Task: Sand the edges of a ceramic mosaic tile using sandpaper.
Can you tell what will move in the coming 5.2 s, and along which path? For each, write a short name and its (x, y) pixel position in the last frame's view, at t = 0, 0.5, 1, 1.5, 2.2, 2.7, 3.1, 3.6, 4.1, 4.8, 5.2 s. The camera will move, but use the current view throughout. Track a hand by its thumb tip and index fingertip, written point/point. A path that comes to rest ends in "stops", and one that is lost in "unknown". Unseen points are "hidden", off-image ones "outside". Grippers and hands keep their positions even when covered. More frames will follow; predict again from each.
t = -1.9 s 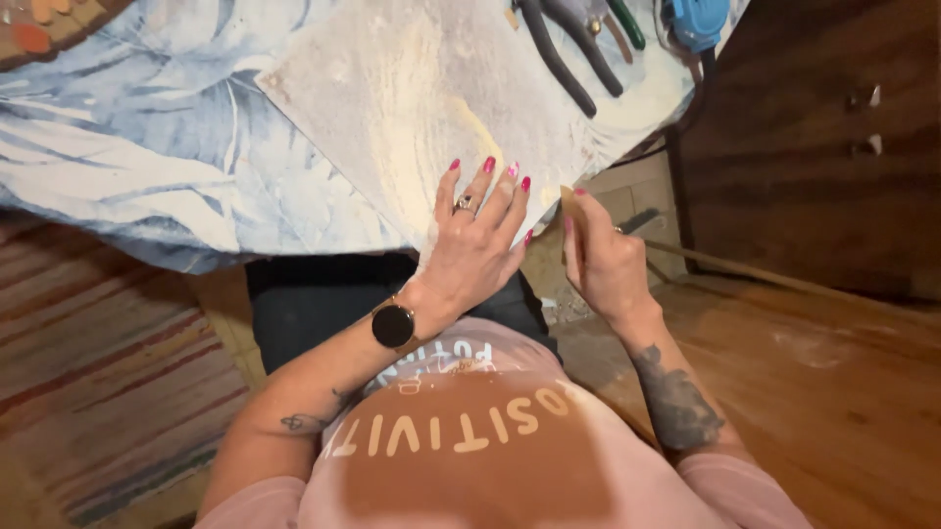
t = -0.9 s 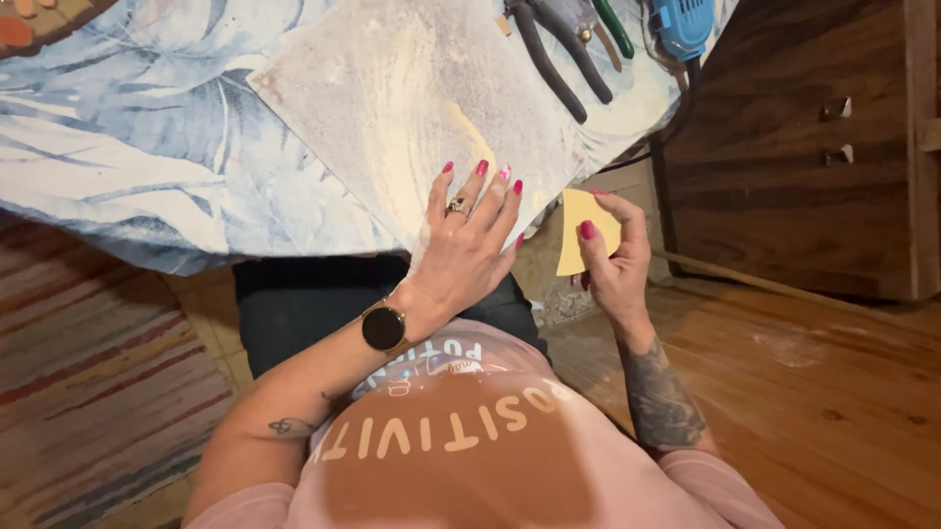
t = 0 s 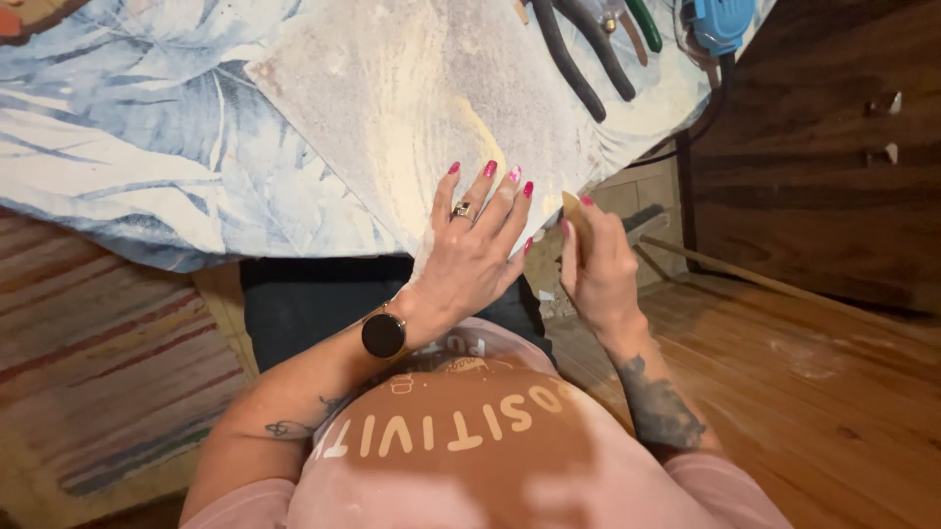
yellow ceramic tile piece: (575, 216) (570, 219) (573, 222) (571, 217) (573, 195) (610, 255) (615, 258) (581, 237) (525, 212) (527, 224) (505, 256)
left hand: (525, 235)/(528, 190) (522, 238)/(528, 195) (524, 241)/(530, 197) (524, 240)/(528, 198) (524, 242)/(529, 199) (528, 241)/(532, 197) (537, 260)/(534, 199) (521, 233)/(531, 169) (510, 270)/(485, 259) (465, 218)/(478, 245) (451, 231)/(457, 258)
right hand: (566, 224)/(577, 201) (563, 229)/(575, 206) (568, 231)/(581, 210) (565, 227)/(575, 205) (567, 204)/(578, 181) (609, 248)/(634, 219) (625, 251)/(647, 219) (600, 220)/(615, 189) (546, 201)/(565, 173) (551, 219)/(578, 198) (507, 237)/(540, 202)

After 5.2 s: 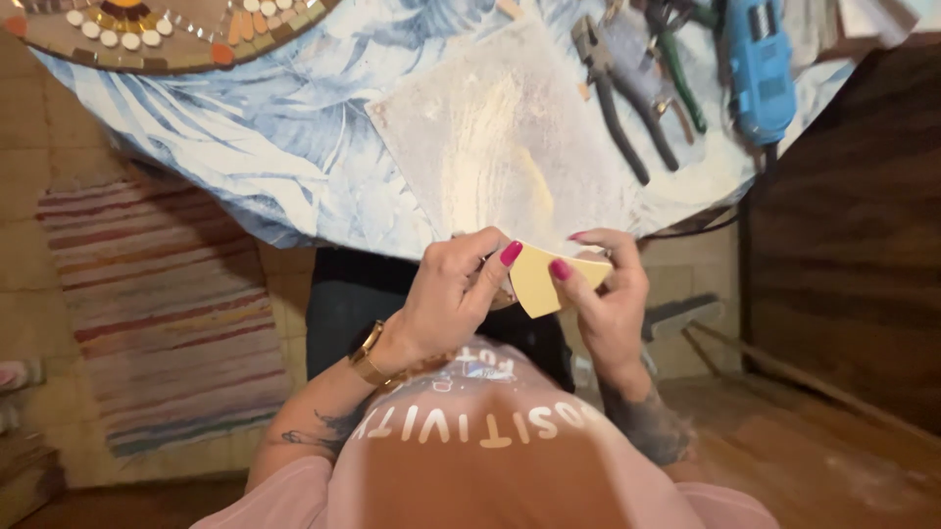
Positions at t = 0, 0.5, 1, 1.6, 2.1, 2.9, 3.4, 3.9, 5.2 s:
yellow ceramic tile piece: (550, 278) (449, 178) (439, 124) (494, 156) (562, 206) (652, 266) (614, 253) (598, 247) (607, 229)
left hand: (510, 247)/(510, 271) (390, 151)/(417, 180) (403, 138)/(402, 98) (468, 160)/(470, 130) (542, 202)/(549, 172) (577, 271)/(588, 222) (560, 294)/(578, 242) (548, 285)/(573, 237) (554, 285)/(573, 241)
right hand: (554, 264)/(587, 239) (498, 149)/(499, 154) (479, 124)/(484, 107) (515, 149)/(533, 138) (617, 168)/(600, 196) (646, 267)/(665, 263) (611, 247)/(639, 235) (593, 259)/(615, 240) (608, 233)/(629, 212)

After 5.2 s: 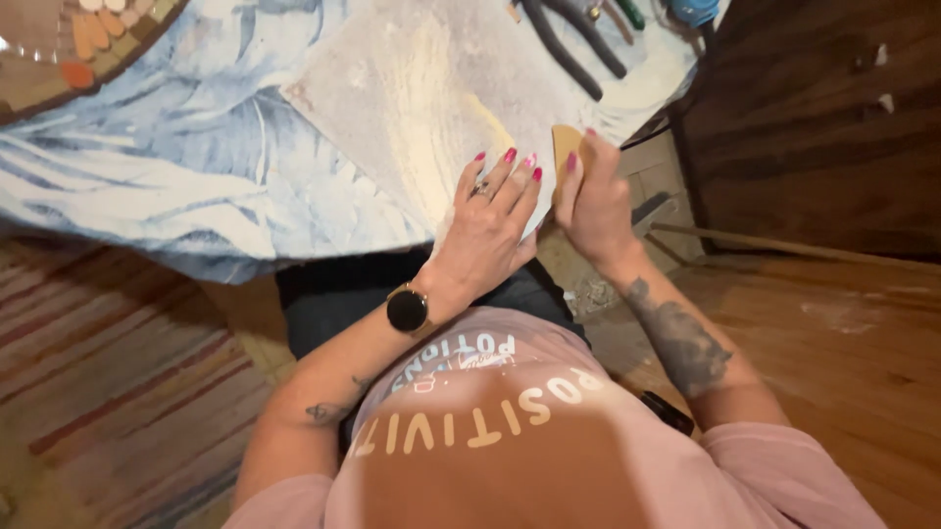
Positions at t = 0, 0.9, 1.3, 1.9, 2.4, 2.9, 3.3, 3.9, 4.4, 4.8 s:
yellow ceramic tile piece: (568, 154) (570, 146) (574, 151) (570, 163) (624, 201) (605, 192) (559, 154) (557, 165) (556, 152) (558, 130)
left hand: (531, 226)/(538, 174) (533, 228)/(544, 174) (536, 225)/(549, 171) (535, 227)/(544, 174) (545, 222)/(551, 167) (561, 259)/(544, 153) (535, 231)/(527, 170) (523, 225)/(520, 169) stops
right hand: (570, 158)/(585, 131) (569, 154)/(586, 126) (574, 154)/(593, 130) (569, 177)/(584, 146) (647, 197)/(655, 167) (610, 190)/(628, 157) (561, 162)/(570, 133) (560, 176)/(572, 145) (555, 158)/(564, 135) (560, 130)/(569, 104)

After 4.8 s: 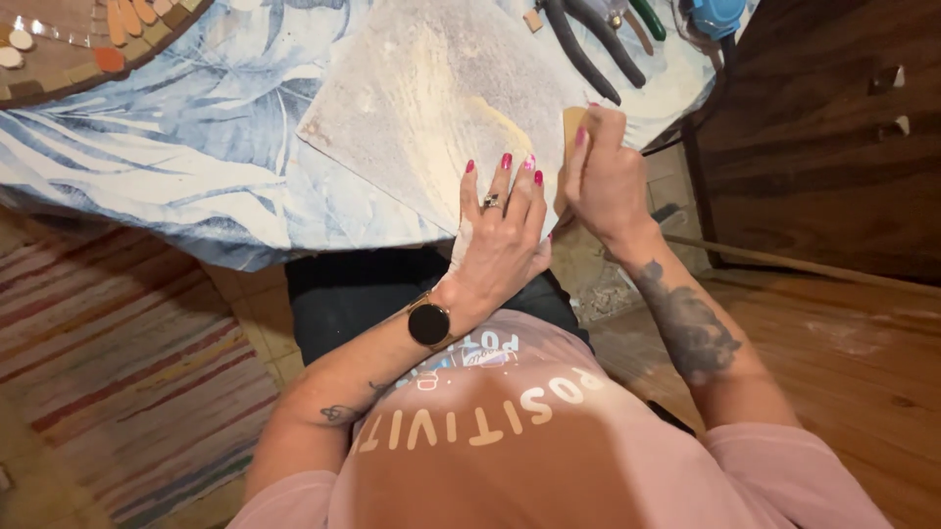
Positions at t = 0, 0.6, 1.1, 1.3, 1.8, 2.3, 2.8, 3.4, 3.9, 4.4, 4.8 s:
yellow ceramic tile piece: (573, 134) (576, 180) (576, 200) (604, 206) (629, 215) (596, 212) (582, 209) (574, 184) (583, 207) (641, 225) (564, 156)
dusty grey sandpaper sheet: (457, 112) (460, 111) (458, 109) (455, 115) (467, 110) (467, 110) (465, 109) (461, 111) (461, 107) (478, 110) (464, 87)
left hand: (535, 231)/(536, 173) (537, 230)/(537, 174) (538, 231)/(537, 173) (540, 233)/(539, 177) (539, 242)/(545, 180) (539, 241)/(546, 180) (539, 238)/(543, 177) (538, 236)/(541, 178) (538, 235)/(543, 176) (530, 253)/(544, 185) (587, 253)/(511, 129)
right hand: (576, 134)/(586, 108) (574, 191)/(587, 163) (574, 215)/(584, 182) (606, 206)/(623, 175) (641, 213)/(653, 178) (604, 206)/(613, 180) (580, 223)/(587, 194) (573, 195)/(582, 166) (581, 217)/(587, 194) (666, 214)/(661, 184) (594, 145)/(596, 109)

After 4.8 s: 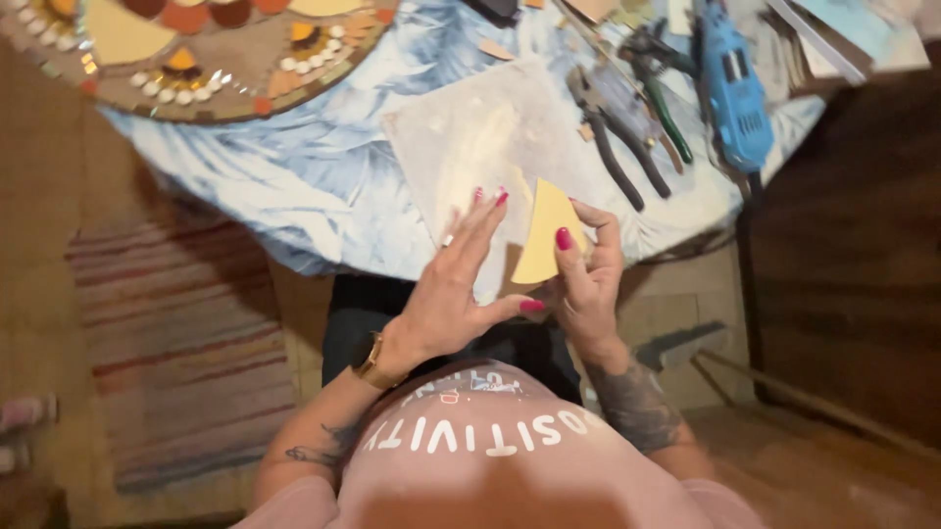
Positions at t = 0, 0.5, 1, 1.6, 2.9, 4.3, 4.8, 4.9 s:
yellow ceramic tile piece: (550, 235) (486, 241) (489, 238) (541, 257) (559, 240) (559, 264) (561, 267) (564, 271)
left hand: (542, 308)/(509, 203) (467, 226)/(494, 252) (436, 204)/(461, 253) (489, 251)/(506, 203) (510, 266)/(520, 253) (516, 261)/(518, 251) (516, 269)/(522, 257) (517, 271)/(524, 257)
right hand: (572, 231)/(583, 207) (499, 221)/(517, 204) (536, 202)/(525, 225) (532, 265)/(547, 251) (567, 244)/(583, 228) (559, 275)/(573, 263) (558, 284)/(569, 272) (572, 280)/(579, 265)

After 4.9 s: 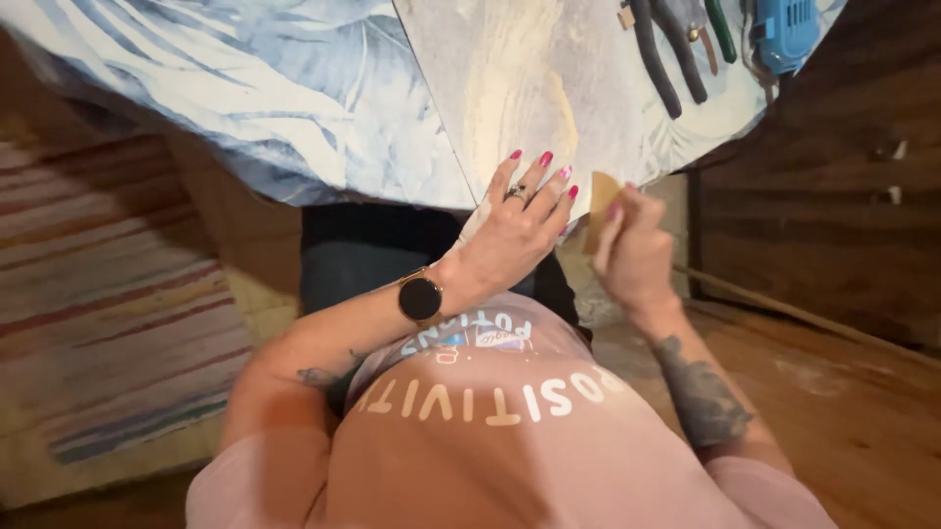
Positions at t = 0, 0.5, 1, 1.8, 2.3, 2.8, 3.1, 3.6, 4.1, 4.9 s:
yellow ceramic tile piece: (603, 201) (602, 94) (549, 103) (565, 137) (521, 50) (509, 69) (513, 87) (507, 125) (481, 44) (474, 115)
dusty grey sandpaper sheet: (526, 85) (656, 152) stops
left hand: (564, 206)/(573, 188) (628, 130)/(620, 31) (566, 48)/(610, 63) (604, 145)/(623, 75) (461, 4)/outside (438, 112)/(427, 25) (460, 138)/(448, 86) (448, 184)/(445, 134) (260, 338)/(105, 52) (463, 170)/(458, 114)
right hand: (613, 211)/(621, 194) (604, 124)/(604, 87) (601, 21)/(542, 44) (624, 0)/outside (544, 68)/(527, 17) (526, 75)/(521, 52) (525, 90)/(520, 67) (518, 132)/(513, 101) (513, 74)/(506, 44) (501, 131)/(494, 95)

